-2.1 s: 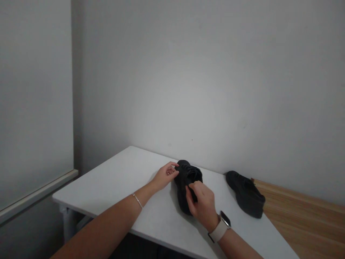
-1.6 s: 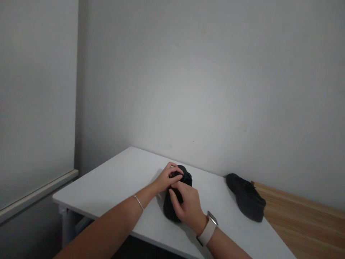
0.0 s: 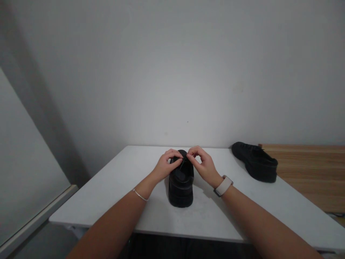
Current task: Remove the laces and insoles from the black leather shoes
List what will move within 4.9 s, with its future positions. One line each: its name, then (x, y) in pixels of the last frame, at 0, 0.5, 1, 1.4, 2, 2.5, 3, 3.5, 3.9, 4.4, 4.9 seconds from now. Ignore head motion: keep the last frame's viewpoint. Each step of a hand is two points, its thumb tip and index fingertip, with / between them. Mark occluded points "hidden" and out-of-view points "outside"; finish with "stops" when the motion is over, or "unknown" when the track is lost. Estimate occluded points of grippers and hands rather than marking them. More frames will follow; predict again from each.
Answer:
left hand: (182, 159)/(183, 159) (182, 159)/(183, 159) (183, 160)/(183, 159) (183, 160)/(183, 159) (180, 161)/(181, 159) (170, 150)/(172, 158) (179, 160)/(177, 161) (178, 161)/(176, 161) (177, 159)/(174, 160) (175, 157)/(173, 158) (173, 156)/(172, 157)
right hand: (189, 156)/(189, 157) (187, 160)/(184, 163) (187, 157)/(186, 153) (189, 155)/(189, 156) (205, 147)/(199, 153) (190, 156)/(192, 160) (190, 156)/(192, 159) (192, 156)/(192, 159) (192, 156)/(192, 159) (195, 154)/(195, 158) (197, 152)/(197, 156)

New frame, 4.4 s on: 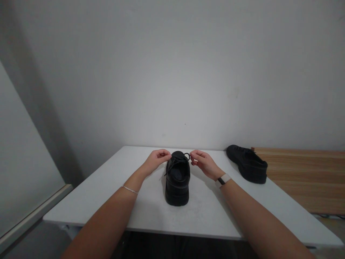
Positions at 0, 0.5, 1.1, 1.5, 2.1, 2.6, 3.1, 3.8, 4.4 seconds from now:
left hand: (172, 157)/(171, 158) (171, 155)/(170, 157) (169, 152)/(169, 153) (169, 151)/(168, 152) (166, 148)/(167, 160) (175, 158)/(173, 159) (175, 158)/(173, 160) (173, 155)/(171, 159) (169, 151)/(168, 156)
right hand: (192, 154)/(192, 158) (194, 152)/(194, 156) (193, 153)/(192, 156) (197, 149)/(192, 154) (189, 159)/(190, 159) (188, 158)/(189, 160) (189, 157)/(189, 160) (190, 156)/(191, 161) (193, 153)/(194, 158)

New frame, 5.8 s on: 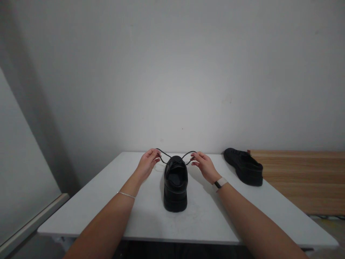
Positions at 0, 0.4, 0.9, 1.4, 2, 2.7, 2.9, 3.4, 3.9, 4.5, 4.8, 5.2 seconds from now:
left hand: (158, 151)/(159, 154) (156, 150)/(159, 152) (158, 150)/(154, 168) (171, 164)/(169, 165) (172, 163)/(170, 165) (172, 163)/(170, 163) (172, 163)/(170, 165) (172, 162)/(169, 165) (170, 165)/(170, 166) (170, 160)/(167, 163) (169, 159)/(165, 164) (171, 165)/(168, 166)
right hand: (194, 153)/(193, 158) (197, 152)/(195, 155) (194, 154)/(195, 167) (191, 156)/(188, 165) (185, 162)/(185, 164) (184, 161)/(185, 165) (185, 161)/(186, 167) (185, 161)/(187, 164) (185, 164)/(187, 167) (187, 158)/(189, 161) (187, 159)/(187, 162) (186, 165)/(187, 163)

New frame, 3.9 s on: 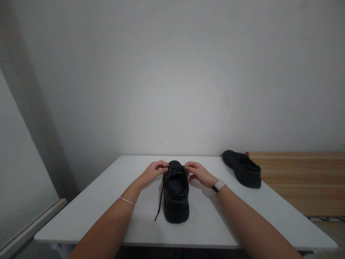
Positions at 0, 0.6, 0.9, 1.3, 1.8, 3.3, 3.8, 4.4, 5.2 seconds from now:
left hand: (169, 169)/(168, 170) (169, 164)/(166, 167) (167, 163)/(164, 167) (169, 168)/(167, 170) (169, 169)/(164, 175) (168, 167)/(165, 174) (167, 164)/(166, 168) (162, 157)/(164, 162) (156, 159)/(161, 161)
right hand: (184, 168)/(185, 171) (186, 162)/(188, 165) (185, 162)/(186, 165) (184, 168)/(185, 166) (184, 172)/(187, 173) (185, 165)/(188, 170) (186, 167)/(187, 170) (196, 153)/(196, 161) (200, 152)/(204, 164)

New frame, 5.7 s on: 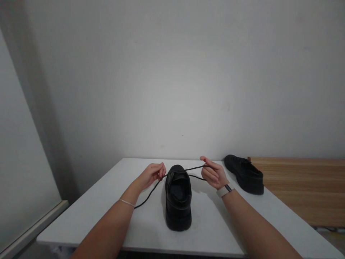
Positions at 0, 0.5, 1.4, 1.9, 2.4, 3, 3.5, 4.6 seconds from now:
black shoelace: (177, 172) (179, 172) (179, 171) (178, 161) (170, 159) (134, 165) (110, 196) (92, 203)
left hand: (163, 163)/(160, 177) (171, 174)/(172, 174) (173, 171)/(172, 171) (161, 162)/(159, 159) (137, 149)/(142, 154) (132, 123)/(141, 127) (117, 154)/(121, 151) (160, 207)/(165, 187)
right hand: (206, 160)/(200, 160) (187, 172)/(183, 168) (185, 170)/(187, 172) (198, 161)/(201, 161) (212, 154)/(209, 158) (159, 150)/(157, 150) (134, 173)/(131, 169) (177, 168)/(178, 171)

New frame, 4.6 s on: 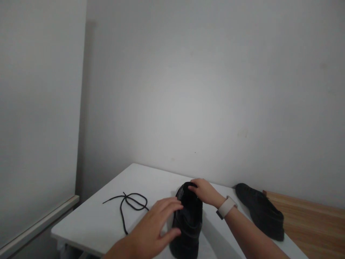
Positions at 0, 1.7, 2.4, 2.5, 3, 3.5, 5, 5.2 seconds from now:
black leather shoe: (188, 219) (186, 216) (189, 216) (191, 219) (187, 219) (178, 206) (125, 173) (125, 173)
gray insole: hidden hidden (183, 213) (178, 205) (123, 221) (126, 219) (126, 216) (126, 216)
left hand: (175, 228)/(182, 206) (185, 253)/(183, 209) (182, 235)/(185, 214) (166, 220)/(172, 219) (108, 223)/(122, 219) (141, 224)/(142, 198) stops

